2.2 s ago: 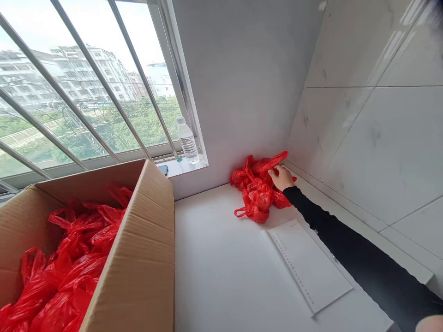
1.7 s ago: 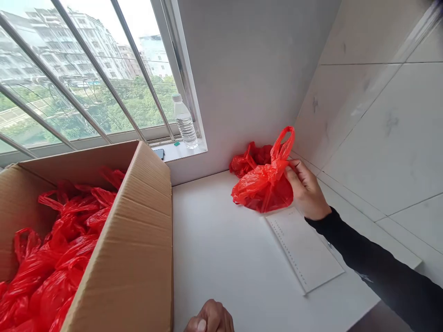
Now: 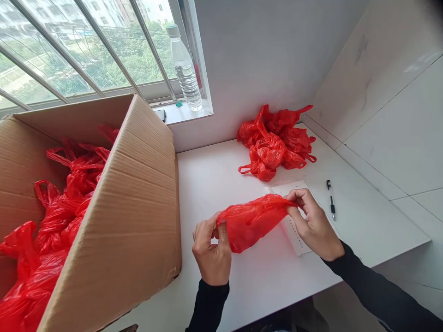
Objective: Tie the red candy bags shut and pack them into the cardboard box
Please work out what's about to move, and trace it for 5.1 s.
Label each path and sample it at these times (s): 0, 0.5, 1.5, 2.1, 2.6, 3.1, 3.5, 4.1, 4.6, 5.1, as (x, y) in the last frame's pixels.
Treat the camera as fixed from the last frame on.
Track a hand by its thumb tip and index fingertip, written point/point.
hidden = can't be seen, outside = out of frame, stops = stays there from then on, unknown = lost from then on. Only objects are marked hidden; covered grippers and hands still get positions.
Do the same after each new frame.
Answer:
red plastic candy bag: (252, 221) (250, 222) (242, 224) (245, 228) (252, 228) (253, 229) (257, 238) (279, 274) (270, 263) (264, 254)
left hand: (221, 222)/(222, 215) (229, 221)/(219, 225) (224, 242)/(226, 240) (225, 243)/(223, 231) (230, 237)/(226, 224) (233, 240)/(226, 222) (230, 247)/(224, 233) (269, 257)/(280, 250) unknown
right hand: (290, 205)/(290, 202) (295, 218)/(302, 204) (250, 225)/(240, 226) (249, 222)/(240, 216) (260, 223)/(253, 217) (262, 232)/(262, 227) (298, 218)/(303, 193) (299, 264)/(280, 246) unknown

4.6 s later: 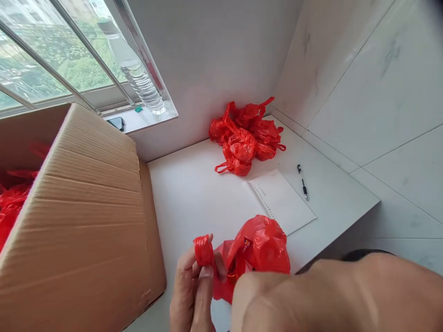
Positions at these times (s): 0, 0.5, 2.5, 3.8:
red plastic candy bag: (238, 267) (237, 258) (244, 269) (241, 262)

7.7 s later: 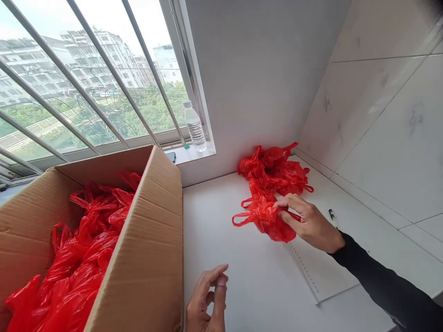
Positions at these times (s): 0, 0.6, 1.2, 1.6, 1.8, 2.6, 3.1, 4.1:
red plastic candy bag: (271, 218) (258, 268) (257, 263) (256, 264) (257, 267) (257, 276) (264, 274) (256, 290)
left hand: (222, 276)/(225, 264) (243, 270)/(247, 265) (231, 268)/(230, 257) (229, 268)/(229, 263) (232, 273)/(223, 257) (227, 293)/(231, 286) (229, 289)/(227, 275) (291, 293)/(297, 315)
right hand: (281, 211)/(274, 212) (278, 246)/(268, 246) (284, 243)/(279, 238) (284, 240)/(285, 241) (284, 244)/(280, 233) (292, 259)/(292, 263) (308, 259)/(299, 254) (284, 309)/(262, 267)

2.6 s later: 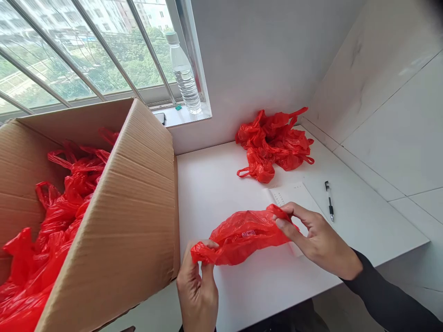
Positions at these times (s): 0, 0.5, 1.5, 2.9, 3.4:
red plastic candy bag: (242, 237) (250, 234) (240, 248) (262, 260) (260, 258)
left hand: (212, 249)/(217, 244) (214, 247)/(213, 235) (275, 251)/(278, 268) (245, 247)/(254, 241) (242, 248)/(252, 236)
right hand: (280, 222)/(279, 225) (296, 223)/(288, 218) (267, 265)/(248, 228) (255, 232)/(243, 232) (257, 229)/(253, 230)

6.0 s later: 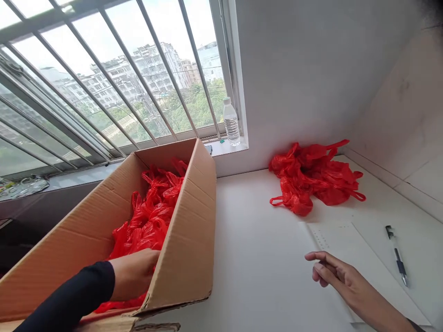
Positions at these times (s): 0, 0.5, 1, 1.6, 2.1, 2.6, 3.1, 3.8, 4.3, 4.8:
red plastic candy bag: (296, 198) (296, 198) (290, 203) (281, 253) (282, 252) (286, 250) (286, 250) (288, 249) (295, 259) (292, 261)
right hand: (317, 264)/(307, 259) (309, 223)/(304, 219) (297, 217)/(293, 216) (296, 263)/(299, 266) (299, 266)/(296, 256) (305, 260)/(300, 243) (310, 259)/(307, 239) (347, 257)/(330, 254) (353, 269)/(340, 280) (331, 268)/(327, 272)

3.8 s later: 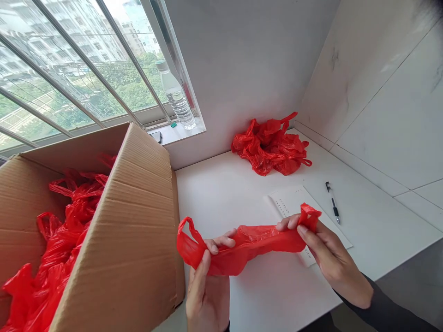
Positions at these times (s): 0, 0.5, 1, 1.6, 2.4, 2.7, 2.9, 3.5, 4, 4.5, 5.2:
red plastic candy bag: (249, 245) (258, 253) (255, 255) (272, 263) (255, 276) (255, 284) (256, 290) (247, 272) (249, 272) (258, 274) (251, 269)
left hand: (207, 254)/(217, 257) (228, 267)/(222, 266) (230, 272)/(223, 271) (208, 256)/(227, 265) (286, 276)/(276, 253) unknown
right hand: (303, 230)/(289, 231) (309, 241)/(300, 252) (291, 245)/(289, 248) (310, 221)/(297, 228) unknown

